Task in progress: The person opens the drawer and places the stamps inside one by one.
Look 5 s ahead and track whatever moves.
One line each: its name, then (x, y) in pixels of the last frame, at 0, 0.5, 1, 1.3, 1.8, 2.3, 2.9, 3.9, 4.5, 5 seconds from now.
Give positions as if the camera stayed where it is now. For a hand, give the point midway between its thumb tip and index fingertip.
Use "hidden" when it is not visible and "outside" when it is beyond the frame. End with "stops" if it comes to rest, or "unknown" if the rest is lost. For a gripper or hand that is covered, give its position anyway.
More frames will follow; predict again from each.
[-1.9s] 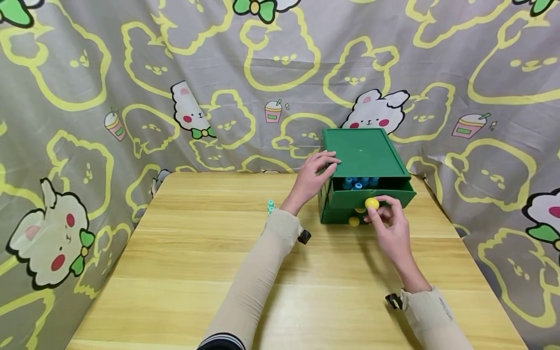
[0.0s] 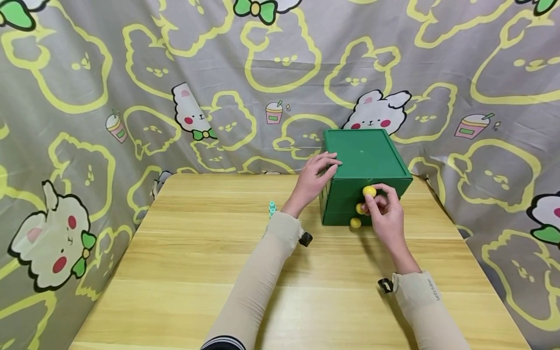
green middle drawer with yellow knob: (361, 206) (361, 206) (361, 206) (361, 206) (361, 206) (361, 206) (362, 205) (365, 214) (368, 222) (370, 228)
right hand: (372, 192) (372, 192) (372, 192) (373, 192) (373, 192) (377, 206) (363, 208) (367, 221) (371, 235) (373, 247)

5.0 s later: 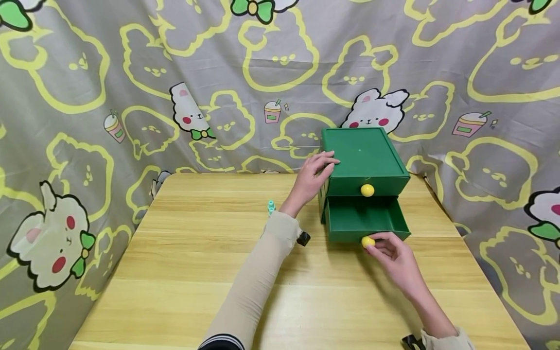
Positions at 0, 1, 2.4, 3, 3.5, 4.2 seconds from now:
small pink stamp: hidden (282, 220) (284, 213) (308, 206) (338, 203) (357, 210)
left hand: (338, 163) (283, 194) (286, 213) (310, 203) (340, 200) (363, 208)

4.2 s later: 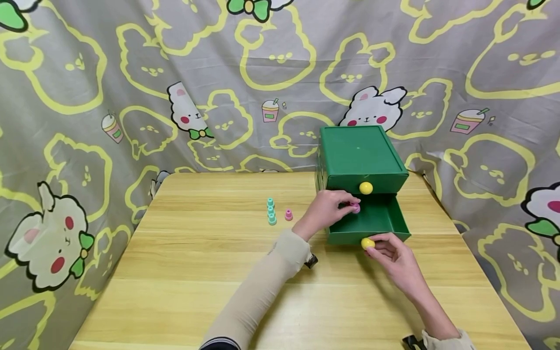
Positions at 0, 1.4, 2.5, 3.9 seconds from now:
left hand: (361, 207) (365, 216) (302, 185) (298, 215)

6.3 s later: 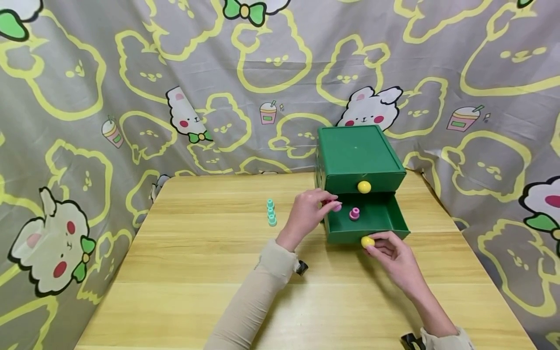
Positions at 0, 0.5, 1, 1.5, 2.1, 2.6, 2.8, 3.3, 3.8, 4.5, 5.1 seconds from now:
left hand: (340, 202) (344, 207) (345, 211) (345, 211) (345, 212) (347, 214) (347, 215) (346, 215) (346, 216) (349, 215) (352, 206)

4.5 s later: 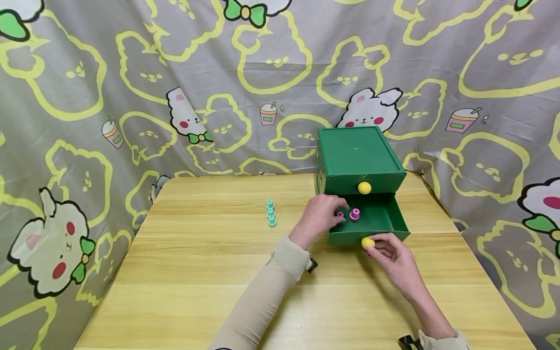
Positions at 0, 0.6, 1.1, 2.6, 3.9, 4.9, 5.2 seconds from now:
green middle drawer with yellow knob: (367, 226) (368, 225) (367, 225) (367, 225) (364, 218) (358, 205) (357, 203)
left hand: (349, 215) (352, 206) (349, 192) (341, 177) stops
right hand: (370, 246) (371, 246) (371, 246) (370, 246) (366, 229) (360, 208) (359, 205)

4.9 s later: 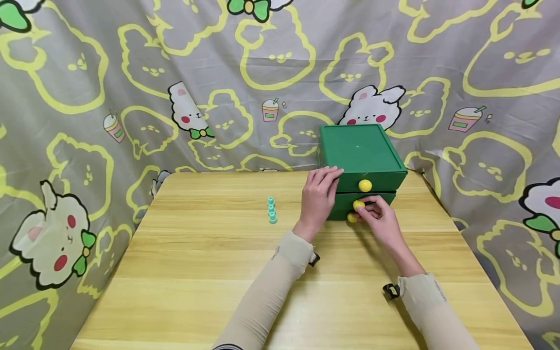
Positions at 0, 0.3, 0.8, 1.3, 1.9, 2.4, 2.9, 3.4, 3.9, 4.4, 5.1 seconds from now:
right hand: (361, 205) (360, 203) (360, 202) (365, 210) (357, 217) (355, 218) (355, 219) (356, 221) (356, 226) stops

